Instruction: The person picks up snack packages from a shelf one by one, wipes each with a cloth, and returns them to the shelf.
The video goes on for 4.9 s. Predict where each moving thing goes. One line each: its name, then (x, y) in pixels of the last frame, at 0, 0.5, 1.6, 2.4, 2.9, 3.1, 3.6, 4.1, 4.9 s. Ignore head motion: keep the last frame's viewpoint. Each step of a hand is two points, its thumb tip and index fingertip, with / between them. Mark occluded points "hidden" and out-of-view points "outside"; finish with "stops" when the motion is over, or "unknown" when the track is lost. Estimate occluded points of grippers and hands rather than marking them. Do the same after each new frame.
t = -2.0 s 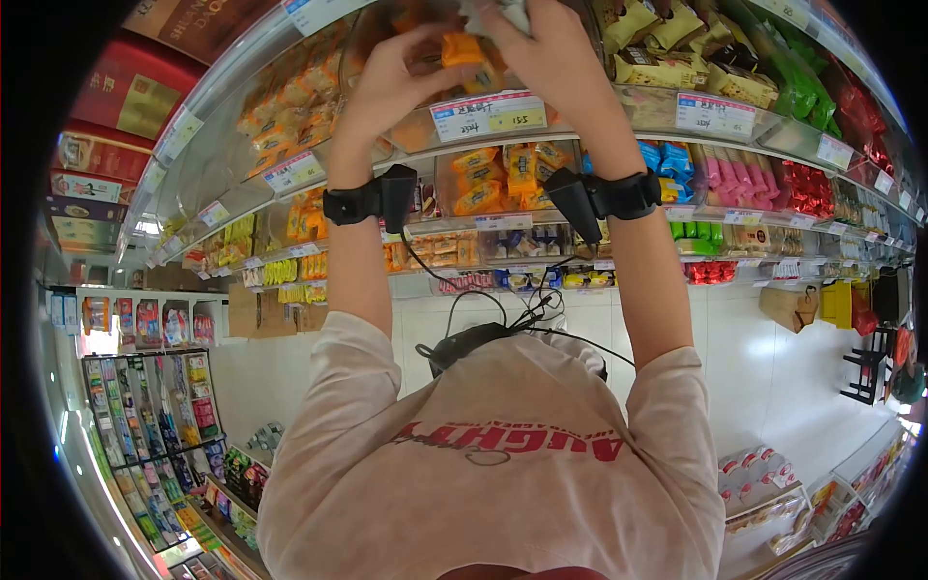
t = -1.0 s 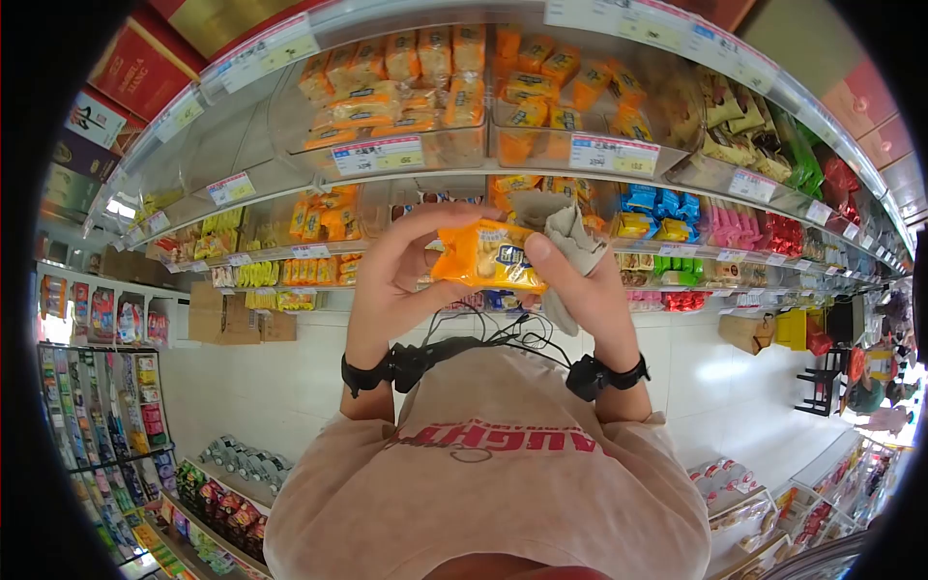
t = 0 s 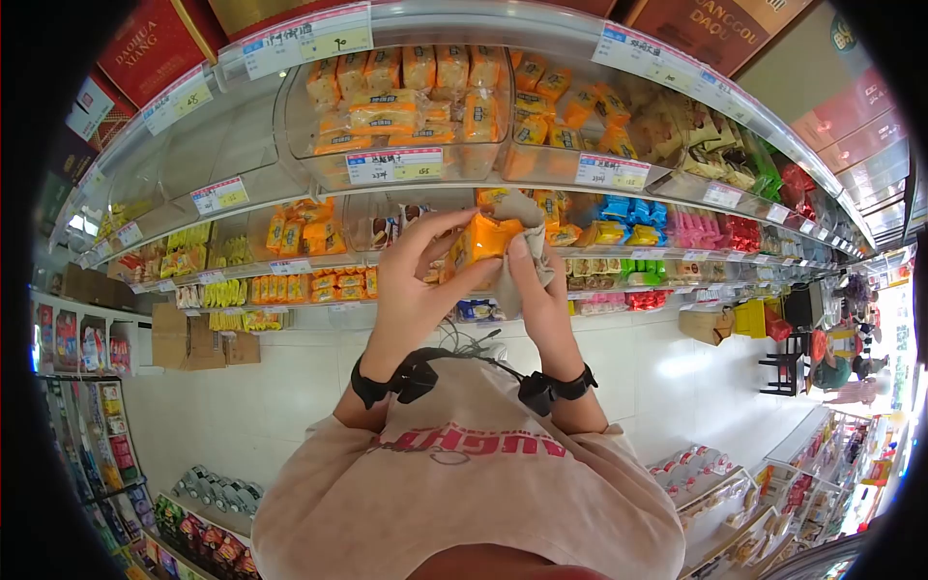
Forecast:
gray cloth: (522, 246) (559, 267) (484, 278) (415, 295) (420, 305) (454, 306) (560, 279) (582, 289) (520, 265)
orange snack package: (483, 244) (510, 262) (435, 248) (357, 273) (382, 259) (415, 254) (497, 246) (567, 247) (489, 277)
left hand: (490, 263)/(473, 205) (527, 282)/(534, 241) (387, 221)/(408, 217) (342, 251)/(345, 237) (363, 255)/(365, 217) (389, 253)/(398, 210) (483, 253)/(468, 198) (570, 257)/(563, 224) (502, 275)/(486, 225)
right hand: (515, 245)/(498, 234) (547, 261)/(556, 245) (444, 285)/(455, 279) (389, 305)/(400, 296) (413, 269)/(406, 267) (450, 264)/(438, 258) (548, 260)/(542, 257) (565, 279)/(562, 261) (507, 250)/(504, 254)

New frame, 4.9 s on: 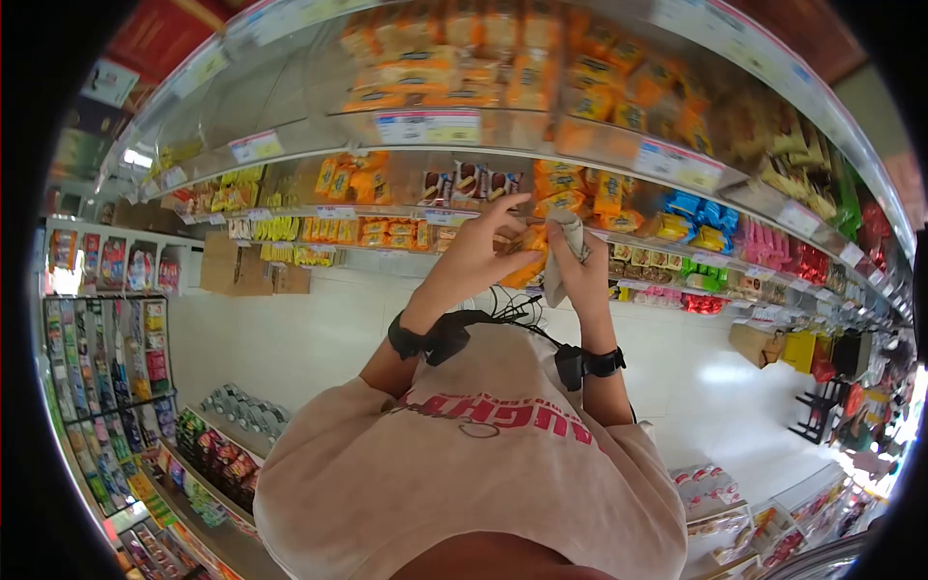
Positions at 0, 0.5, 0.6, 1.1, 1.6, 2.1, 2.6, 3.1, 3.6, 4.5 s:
gray cloth: (563, 249) (387, 199) (362, 199) (348, 217) (412, 238) (712, 201) (646, 83) (686, 98) (737, 177) (589, 191)
orange snack package: (525, 257) (362, 203) (343, 189) (333, 192) hidden hidden hidden hidden hidden hidden
orange snack package: (590, 101) (590, 101) (590, 101) (590, 101) (590, 101) (590, 101) (604, 94) (619, 87) (662, 138) (531, 189)
left hand: (537, 259)/(530, 200) (363, 195)/(353, 174) (339, 191)/(336, 177) (317, 190)/(328, 185) (377, 210)/(382, 203) (538, 186)/(545, 177) (623, 103)/(611, 84) (619, 118)/(626, 81) (677, 166)/(721, 93) (552, 205)/(539, 142)
right hand: (550, 231)/(548, 234) (371, 178)/(382, 176) (340, 193)/(358, 186) (334, 227)/(350, 217) (397, 250)/(417, 222) (689, 203)/(705, 161) (645, 101)/(648, 93) (691, 110)/(682, 114) (745, 160)/(728, 153) (578, 201)/(589, 149)

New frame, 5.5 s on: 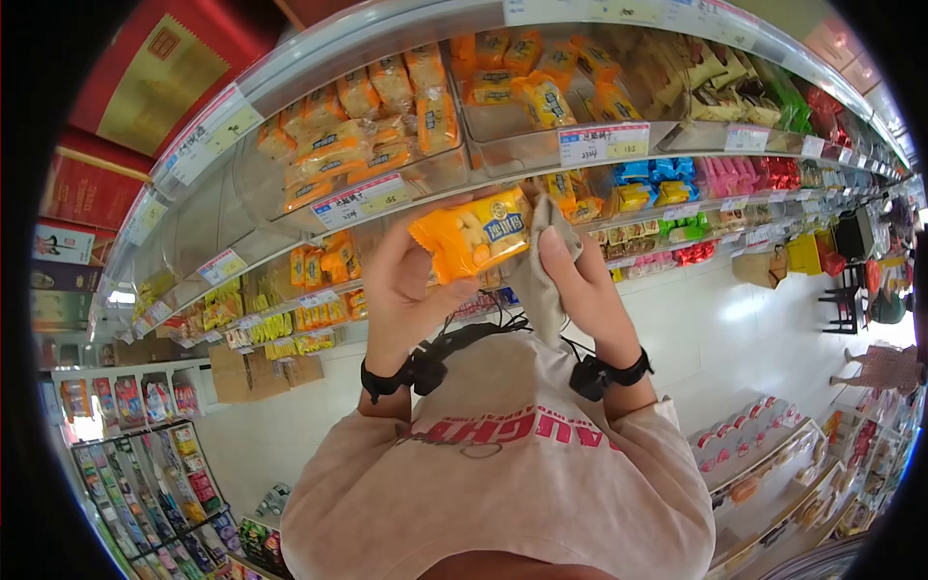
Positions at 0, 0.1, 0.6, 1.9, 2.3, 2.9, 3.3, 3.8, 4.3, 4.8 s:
gray cloth: (548, 261) (569, 277) (600, 286) (405, 291) (347, 295) (327, 273) (360, 298) (500, 286) (579, 46) (560, 69)
orange snack package: (474, 235) (491, 247) (524, 269) (372, 286) (320, 287) (287, 262) hidden hidden hidden hidden
orange snack package: (547, 101) (547, 101) (547, 101) (547, 101) (547, 101) (547, 101) (547, 101) (547, 101) (547, 101) (568, 114)
left hand: (478, 281)/(450, 193) (490, 291)/(474, 189) (516, 298)/(525, 187) (368, 297)/(361, 276) (315, 295)/(324, 288) (279, 274)/(285, 270) (334, 250)/(317, 242) (358, 311)/(361, 277) (546, 95)/(556, 77) (541, 93)/(541, 45)
right hand: (531, 245)/(519, 215) (554, 246)/(530, 230) (575, 276)/(566, 280) (394, 304)/(388, 267) (330, 296)/(344, 285) (314, 279)/(323, 267) (348, 314)/(355, 290) (489, 314)/(488, 269) (574, 59)/(584, 49) (557, 79)/(553, 75)

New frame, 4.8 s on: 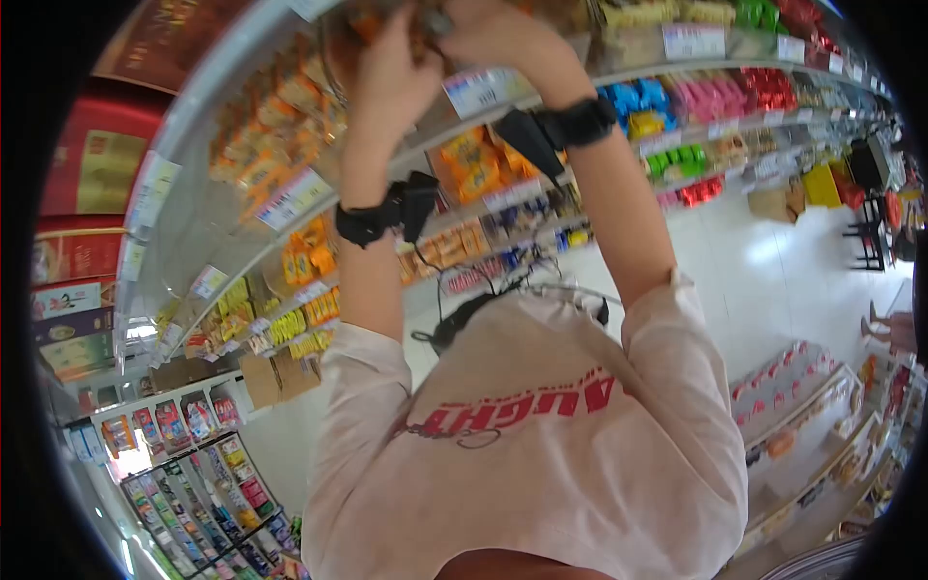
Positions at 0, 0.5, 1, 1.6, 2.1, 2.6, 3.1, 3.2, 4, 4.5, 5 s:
gray cloth: (438, 22) (541, 87) (578, 152) (486, 197) (445, 215) (427, 172) (482, 211) (480, 200) (425, 250) (421, 277) (425, 288)
orange snack package: (439, 63) (431, 74) (503, 181) (419, 235) (374, 227) (386, 196) (434, 185) (437, 191) (377, 231) (363, 235) (370, 245)
left hand: (428, 51)/(416, 7) (458, 60)/outside (519, 198)/(491, 111) (436, 260)/(424, 185) (381, 247)/(349, 193) (411, 240)/(370, 175) (432, 226)/(407, 160) (440, 220)/(416, 156) (343, 227)/(348, 211) (327, 237)/(325, 220) (324, 237)/(336, 217)
right hand: (434, 33)/(437, 30) (496, 58)/outside (588, 154)/(576, 120) (458, 200)/(474, 187) (422, 206)/(435, 195) (412, 188)/(427, 128) (456, 231)/(465, 164) (462, 223)/(465, 158) (398, 267)/(411, 244) (391, 272)/(404, 263) (400, 289)/(403, 279)

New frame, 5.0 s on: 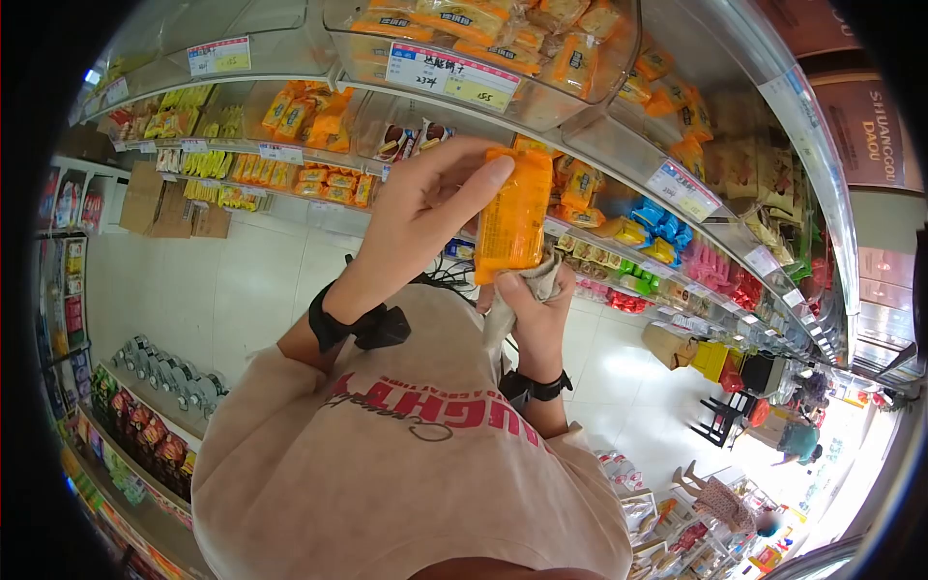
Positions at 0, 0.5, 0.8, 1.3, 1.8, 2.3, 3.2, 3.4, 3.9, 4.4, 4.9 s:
gray cloth: (522, 293) (491, 269) (410, 243) (306, 154) (434, 238) (747, 143) (763, 221) (776, 294) (716, 259) (692, 227) (671, 238)
orange snack package: (512, 215) (477, 193) (375, 173) (289, 125) hidden hidden hidden hidden hidden hidden hidden
orange snack package: hidden hidden hidden hidden hidden hidden (757, 137) (715, 191) (639, 206) (617, 170) (598, 202)
left hand: (497, 171)/(506, 156) (473, 226)/(469, 143) (376, 214)/(374, 130) (277, 138)/(273, 133) (372, 183)/(402, 160) (732, 162)/(733, 158) (762, 174)/(763, 135) (738, 219)/(771, 171) (660, 248)/(708, 203) (646, 200)/(658, 136) (600, 243)/(638, 182)
right hand: (494, 273)/(496, 262) (464, 251)/(466, 238) (389, 218)/(384, 210) (280, 165)/(300, 149) (423, 273)/(428, 199) (737, 148)/(751, 143) (777, 209)/(785, 190) (796, 284)/(818, 254) (725, 252)/(715, 228) (662, 231)/(709, 189) (697, 240)/(682, 190)

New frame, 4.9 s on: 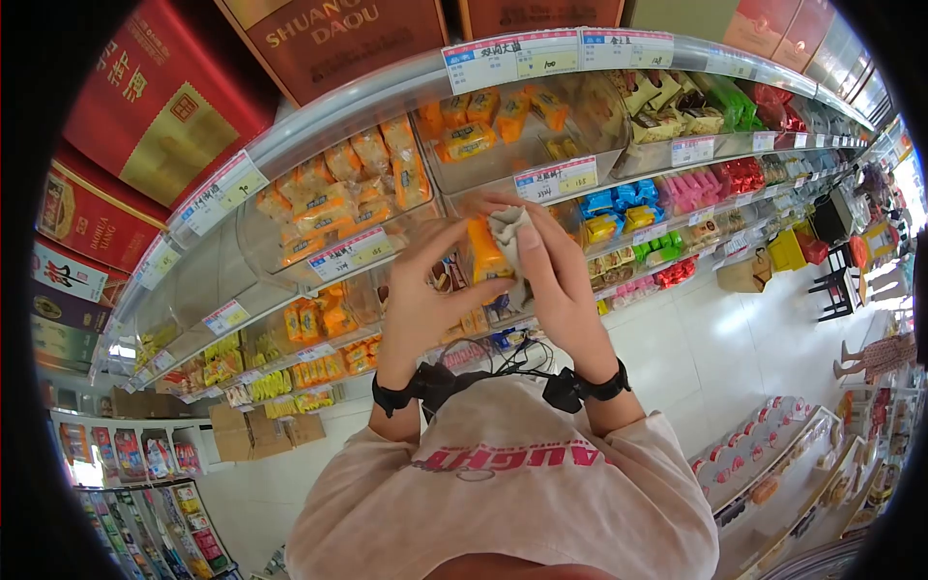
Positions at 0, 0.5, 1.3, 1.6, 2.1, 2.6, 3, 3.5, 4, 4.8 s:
gray cloth: (510, 244) (523, 265) (533, 299) (565, 266) (532, 290) (602, 247) (547, 220) (510, 258) (538, 271) (533, 274)
orange snack package: (489, 252) (463, 249) (466, 263) (479, 251) (475, 244) (475, 242) (522, 265) (473, 218) (494, 239) (480, 249)
left hand: (495, 282)/(480, 225) (471, 277)/(442, 222) (454, 249)/(458, 217) (461, 244)/(459, 210) (469, 247)/(448, 213) (479, 258)/(449, 219) (523, 281)/(493, 218) (484, 260)/(449, 209) (481, 245)/(461, 203) (458, 251)/(450, 216)
right hand: (522, 229)/(496, 204) (499, 273)/(500, 234) (503, 313)/(511, 289) (543, 256)/(540, 244) (506, 276)/(508, 278) (609, 237)/(592, 212) (553, 252)/(539, 206) (511, 296)/(512, 258) (512, 290)/(519, 247) (509, 289)/(523, 246)

